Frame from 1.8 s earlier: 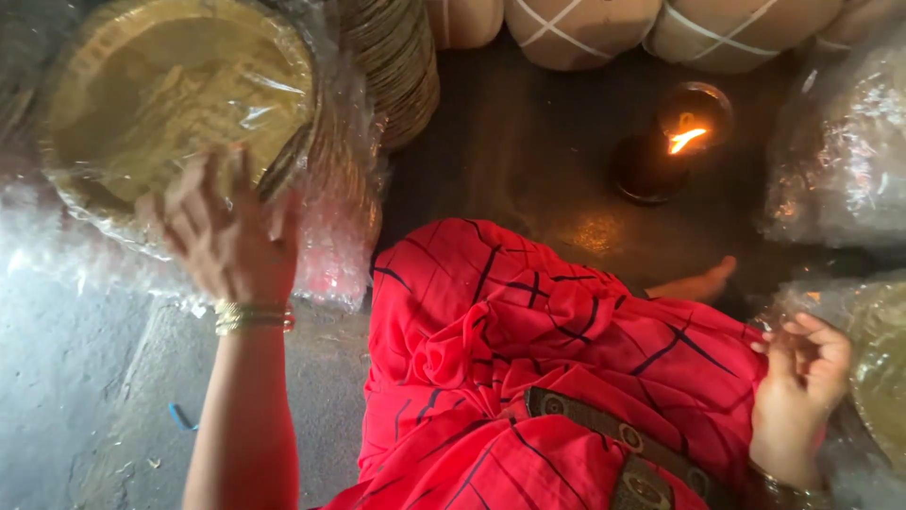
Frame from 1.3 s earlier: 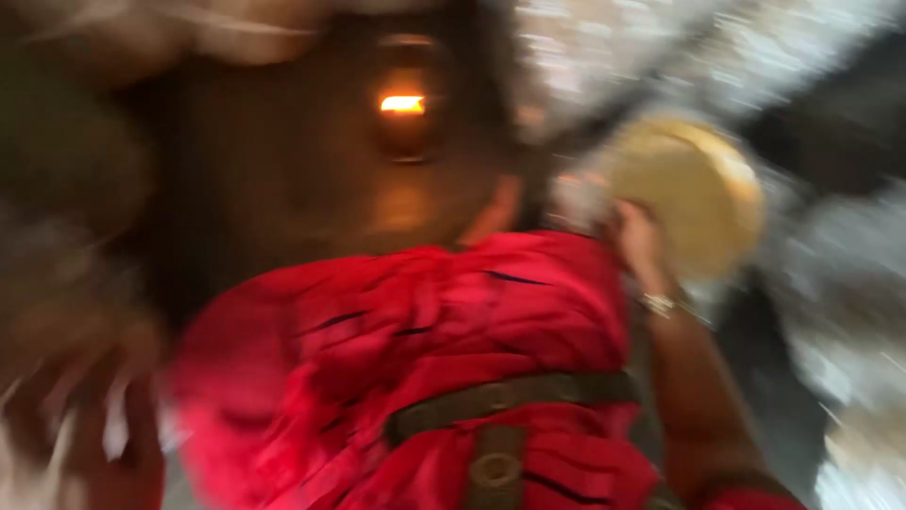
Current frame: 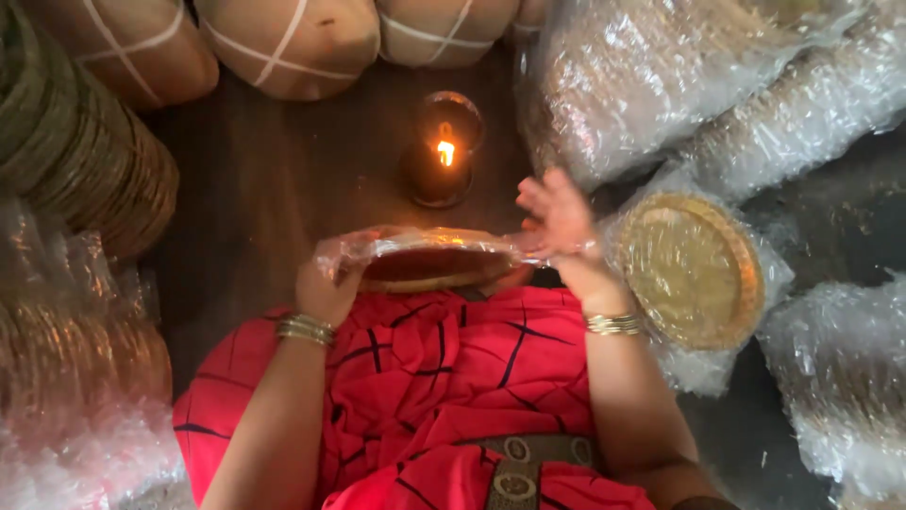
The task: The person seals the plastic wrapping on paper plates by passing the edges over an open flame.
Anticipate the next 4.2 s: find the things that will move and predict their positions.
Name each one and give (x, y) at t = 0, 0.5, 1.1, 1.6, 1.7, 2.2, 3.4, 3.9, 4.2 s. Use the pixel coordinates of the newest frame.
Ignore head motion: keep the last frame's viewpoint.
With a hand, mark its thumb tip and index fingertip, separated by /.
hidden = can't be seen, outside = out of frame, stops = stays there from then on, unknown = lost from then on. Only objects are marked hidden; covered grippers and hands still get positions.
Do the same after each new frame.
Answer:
plastic-wrapped gold paper plate: (432, 262) (458, 277) (480, 266) (429, 221) (427, 220) (455, 286) (447, 236) (498, 305) outside
left hand: (364, 255)/(361, 243) (357, 281)/(372, 289) (495, 215)/(485, 217) (430, 316)/(402, 230) (420, 292)/(409, 222) (459, 392)/(476, 379) (416, 258)/(419, 234) (447, 343)/(482, 315) outside
right hand: (549, 227)/(550, 180) (600, 206)/(578, 228) (517, 235)/(512, 222) (469, 147)/(468, 143) (470, 150)/(468, 145) (574, 288)/(531, 267) (502, 176)/(504, 175) (600, 269)/(598, 252) (546, 264)/(546, 243)

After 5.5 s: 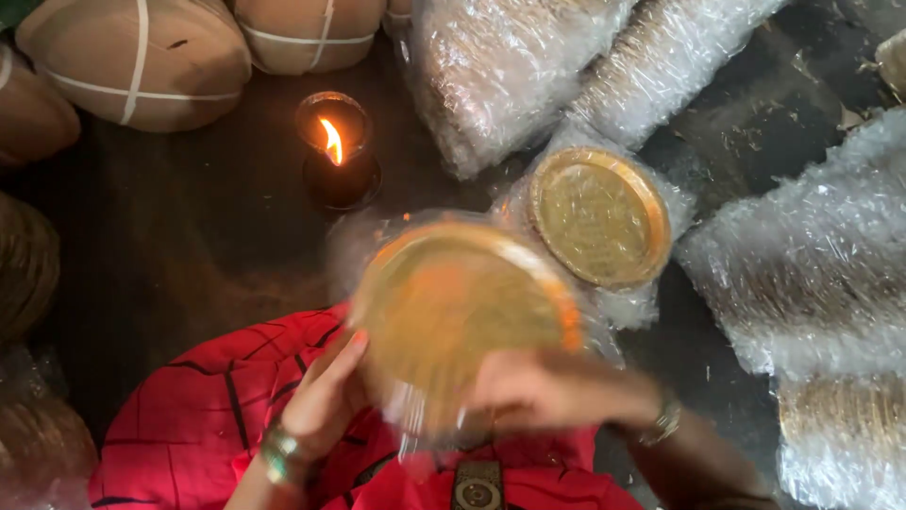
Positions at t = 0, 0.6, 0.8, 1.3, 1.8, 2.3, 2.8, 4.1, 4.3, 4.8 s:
plastic-wrapped gold paper plate: (464, 323) (363, 265) (351, 272) (375, 273) (422, 291) (373, 262) (355, 248) (357, 248) (355, 248) (368, 288)
left hand: (355, 341)/(375, 321) (283, 284)/(270, 262) (291, 284)/(293, 270) (252, 302)/(260, 308) (456, 244)/(447, 222) (329, 304)/(328, 256) (319, 281)/(314, 244) (341, 287)/(323, 258) (330, 277)/(319, 255) (399, 352)/(418, 322)
right hand: (498, 400)/(477, 384) (432, 239)/(425, 234) (490, 219)/(468, 187) (522, 192)/(500, 195) (493, 208)/(441, 187) (419, 186)/(419, 182) (397, 164)/(399, 160) (376, 150)/(378, 148) (374, 155)/(375, 153) (479, 294)/(455, 286)

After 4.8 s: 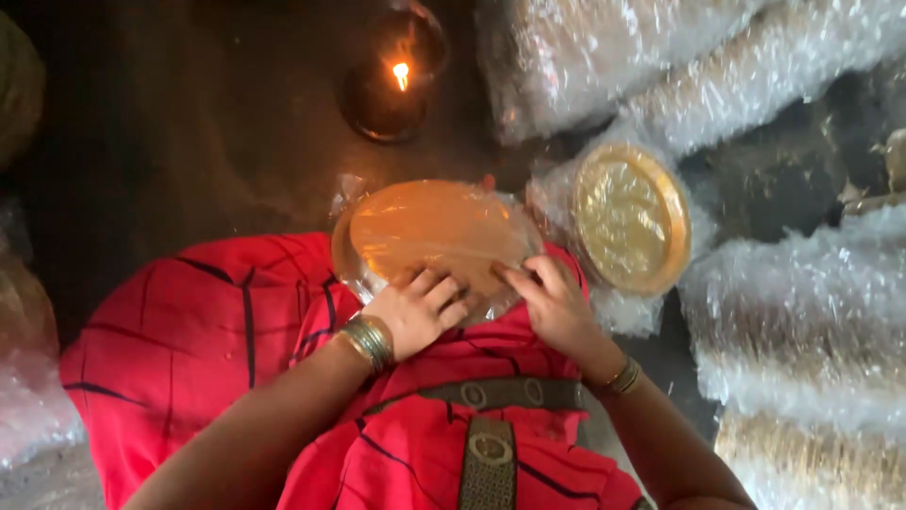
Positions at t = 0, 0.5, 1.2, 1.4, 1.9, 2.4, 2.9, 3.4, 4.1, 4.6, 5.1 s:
plastic-wrapped gold paper plate: (436, 248) outside outside outside hidden hidden hidden hidden hidden hidden hidden
plastic-wrapped gold paper plate: (630, 218) (630, 218) (637, 252) (646, 257) (474, 316) (407, 207) (461, 228) (424, 251) (426, 192) (462, 235) (567, 264)
left hand: (447, 319)/(472, 293) outside outside outside (381, 301)/(388, 296) (313, 211)/(311, 184) (363, 249)/(370, 244) (494, 208)/(491, 196) (385, 262)/(361, 179) unknown
right hand: (533, 281)/(513, 267) (535, 254)/(540, 228) (591, 244)/(595, 240) (601, 249)/(606, 242) (524, 409)/(508, 391) (483, 204)/(475, 191) (580, 182)/(574, 181) (537, 197)/(509, 161) (460, 113)/(463, 108) (516, 240)/(506, 232) (478, 312)/(485, 295)

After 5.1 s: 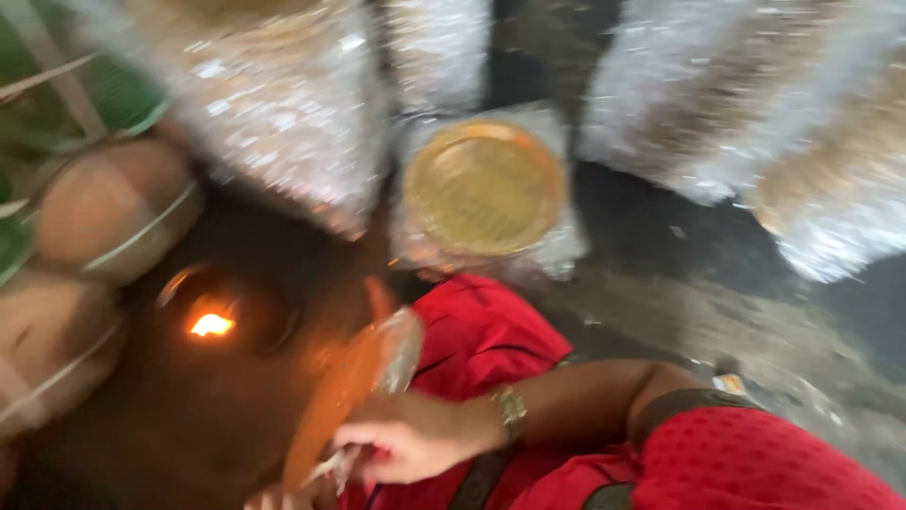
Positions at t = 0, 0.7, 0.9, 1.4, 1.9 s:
plastic-wrapped gold paper plate: (351, 399) (319, 362) (333, 374) (384, 409) outside
right hand: (361, 477)/(344, 470) (274, 306)/(277, 302) (321, 305)/(322, 302) (432, 296)/(416, 285) (409, 313)/(399, 297)

